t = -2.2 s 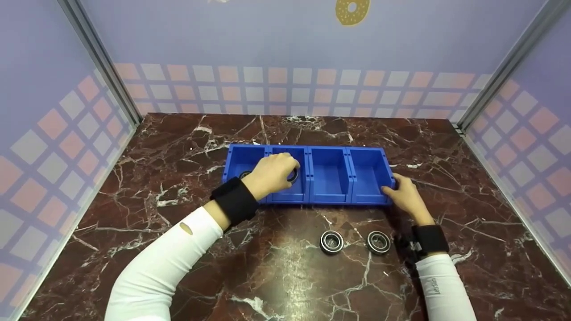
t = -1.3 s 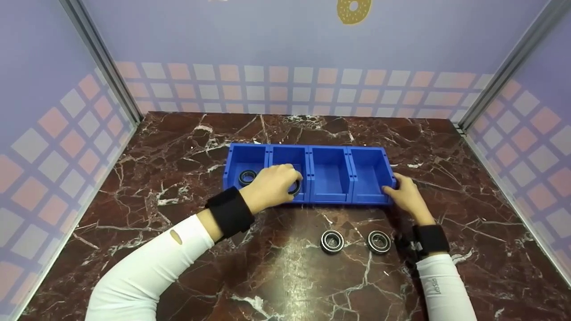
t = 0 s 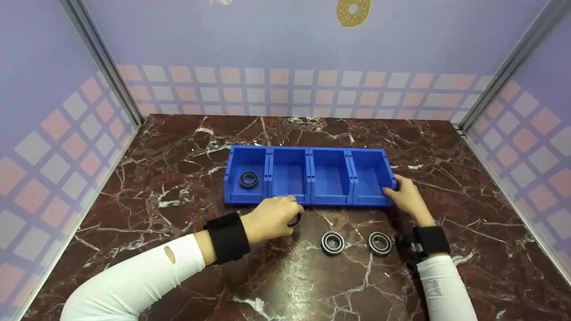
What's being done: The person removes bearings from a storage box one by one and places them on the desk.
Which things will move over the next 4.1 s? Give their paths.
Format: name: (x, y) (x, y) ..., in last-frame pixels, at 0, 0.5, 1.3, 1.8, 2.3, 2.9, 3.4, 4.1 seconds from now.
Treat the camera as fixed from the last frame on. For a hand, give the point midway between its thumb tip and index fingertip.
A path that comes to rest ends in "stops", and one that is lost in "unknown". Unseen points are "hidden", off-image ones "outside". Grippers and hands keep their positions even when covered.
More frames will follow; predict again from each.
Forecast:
black and silver ball bearing: (291, 218) (291, 228) (290, 240) stops
left hand: (292, 220) (292, 230) (290, 240) (289, 243) (290, 243) (291, 243) (291, 239) (288, 226)

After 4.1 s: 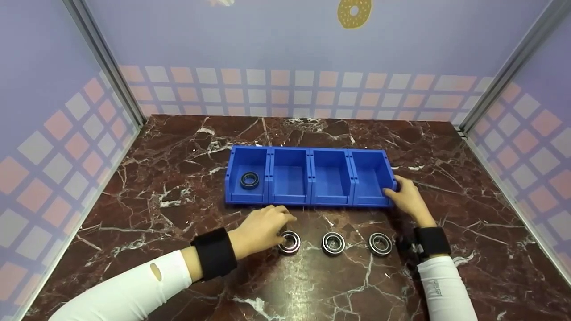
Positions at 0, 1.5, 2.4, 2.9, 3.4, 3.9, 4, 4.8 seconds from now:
left hand: (288, 226) (262, 188) (254, 179) stops

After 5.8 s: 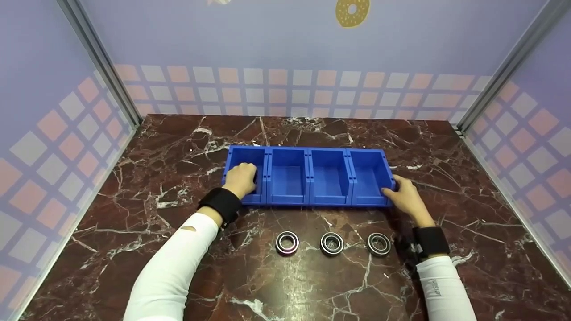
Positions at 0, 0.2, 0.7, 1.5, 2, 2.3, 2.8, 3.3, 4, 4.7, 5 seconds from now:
black and silver ball bearing: (250, 178) (250, 179) (250, 178) (247, 174) (246, 168) (246, 165) (246, 162) (245, 164) (244, 171) (242, 181) (240, 186)
left hand: (250, 178) (249, 178) (250, 178) (249, 173) (248, 167) (248, 164) (248, 161) (248, 163) (249, 170) (245, 180) (244, 185)

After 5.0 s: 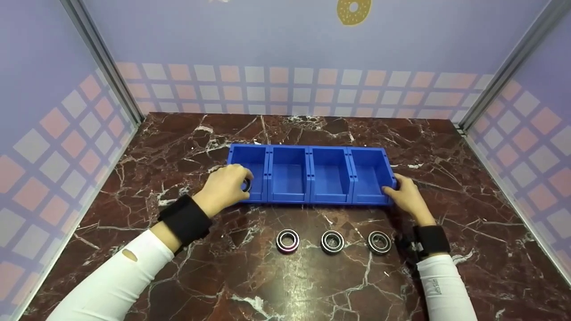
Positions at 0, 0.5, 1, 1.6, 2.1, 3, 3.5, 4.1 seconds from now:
black and silver ball bearing: (241, 185) (239, 194) (240, 205) (242, 215) (241, 225) (241, 240) stops
left hand: (245, 183) (243, 193) (244, 204) (245, 215) (246, 225) (245, 238) stops

